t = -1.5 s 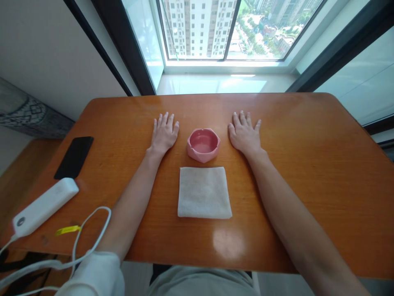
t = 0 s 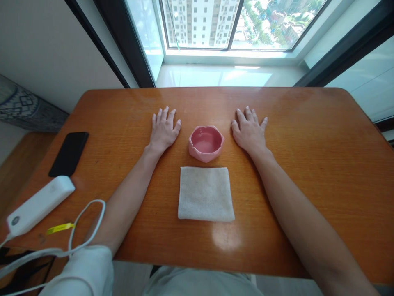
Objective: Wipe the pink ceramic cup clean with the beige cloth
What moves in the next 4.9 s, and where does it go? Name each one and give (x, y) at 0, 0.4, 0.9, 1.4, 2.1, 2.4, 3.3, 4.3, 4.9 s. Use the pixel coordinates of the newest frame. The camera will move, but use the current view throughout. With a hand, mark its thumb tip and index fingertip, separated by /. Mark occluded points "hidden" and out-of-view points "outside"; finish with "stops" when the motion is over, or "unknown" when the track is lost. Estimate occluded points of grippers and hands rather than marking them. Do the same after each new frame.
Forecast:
pink faceted ceramic cup: (206, 143) (206, 143) (247, 133) (293, 122) (309, 123) stops
beige cloth: (206, 193) (206, 193) (206, 193) (206, 193) (206, 193) (208, 190) (287, 149) stops
right hand: (233, 121)/(236, 110) (233, 117)/(227, 110) (194, 141)/(186, 130) (281, 111)/(284, 103) (270, 102)/(272, 88) (154, 199)/(147, 171) (251, 122)/(254, 109) (208, 135)/(210, 120) (208, 135)/(209, 120)

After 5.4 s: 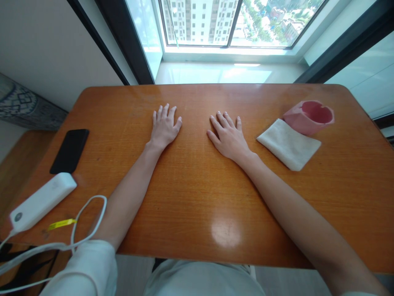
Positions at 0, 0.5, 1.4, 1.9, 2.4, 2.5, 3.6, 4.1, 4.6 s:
pink faceted ceramic cup: (309, 118) (309, 118) (309, 118) (305, 116) (267, 117) (256, 118) (196, 155) stops
beige cloth: (289, 144) (289, 144) (289, 144) (289, 144) (271, 152) (265, 153) (270, 153) (263, 153) (228, 171)

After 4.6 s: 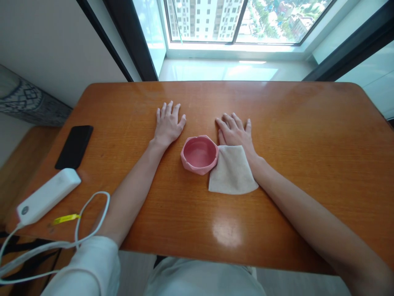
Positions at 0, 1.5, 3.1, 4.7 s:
left hand: (184, 116)/(179, 105) (184, 116)/(179, 105) (180, 104)/(185, 100) unknown
right hand: (220, 131)/(214, 120) (262, 113)/(266, 103) (262, 113)/(266, 103) unknown

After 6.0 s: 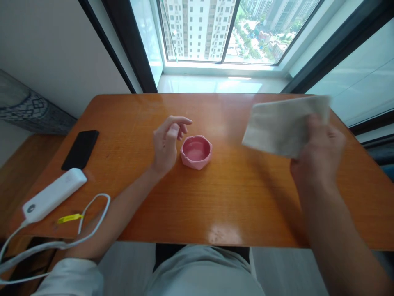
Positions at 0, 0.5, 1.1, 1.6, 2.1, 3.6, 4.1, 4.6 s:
pink faceted ceramic cup: (196, 152) (196, 149) (195, 145) (208, 136) (206, 137) (199, 141) stops
beige cloth: (285, 127) (204, 150) (212, 147) (217, 136) (214, 138) (211, 146) (214, 143) (211, 145)
left hand: (175, 121)/(190, 126) (181, 135)/(194, 131) (189, 153)/(194, 129) (207, 153)/(220, 136) (208, 153)/(216, 140) (192, 130)/(199, 123) (205, 160)/(209, 137) (206, 163)/(206, 135)
right hand: (315, 113)/(298, 124) (195, 170)/(186, 150) (197, 153)/(205, 159) (218, 117)/(214, 131) (216, 118)/(210, 132) (217, 125)/(212, 150) (217, 121)/(210, 138) (216, 122)/(212, 143)

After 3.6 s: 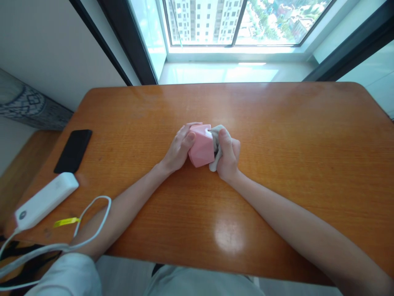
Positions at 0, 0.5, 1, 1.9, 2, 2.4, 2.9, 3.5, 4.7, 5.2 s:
left hand: (191, 134)/(201, 122) (208, 166)/(212, 143) (208, 171)/(208, 140) (210, 165)/(204, 129) (208, 161)/(202, 126) (209, 173)/(207, 137) (207, 174)/(206, 136) (208, 175)/(207, 135) (211, 175)/(202, 122) (215, 173)/(208, 130)
right hand: (223, 128)/(216, 157) (224, 122)/(214, 143) (222, 124)/(216, 148) (223, 130)/(218, 158) (224, 130)/(217, 157) (225, 124)/(216, 146) (224, 124)/(219, 151) (224, 124)/(218, 150) (228, 125)/(216, 149) (232, 128)/(218, 149)

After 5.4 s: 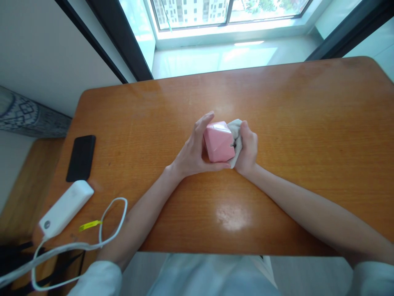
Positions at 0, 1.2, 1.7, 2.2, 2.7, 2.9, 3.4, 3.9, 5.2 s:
left hand: (229, 173)/(216, 119) (225, 166)/(216, 125) (223, 165)/(226, 134) (224, 170)/(221, 128) (223, 173)/(213, 121) (225, 168)/(222, 129) (224, 171)/(216, 123) (223, 170)/(212, 117) (225, 172)/(217, 122)
right hand: (246, 118)/(232, 142) (238, 119)/(228, 144) (239, 113)/(230, 139) (239, 111)/(229, 138) (235, 115)/(226, 141) (238, 112)/(227, 139) (237, 111)/(227, 138) (236, 113)/(224, 140) (238, 111)/(226, 137)

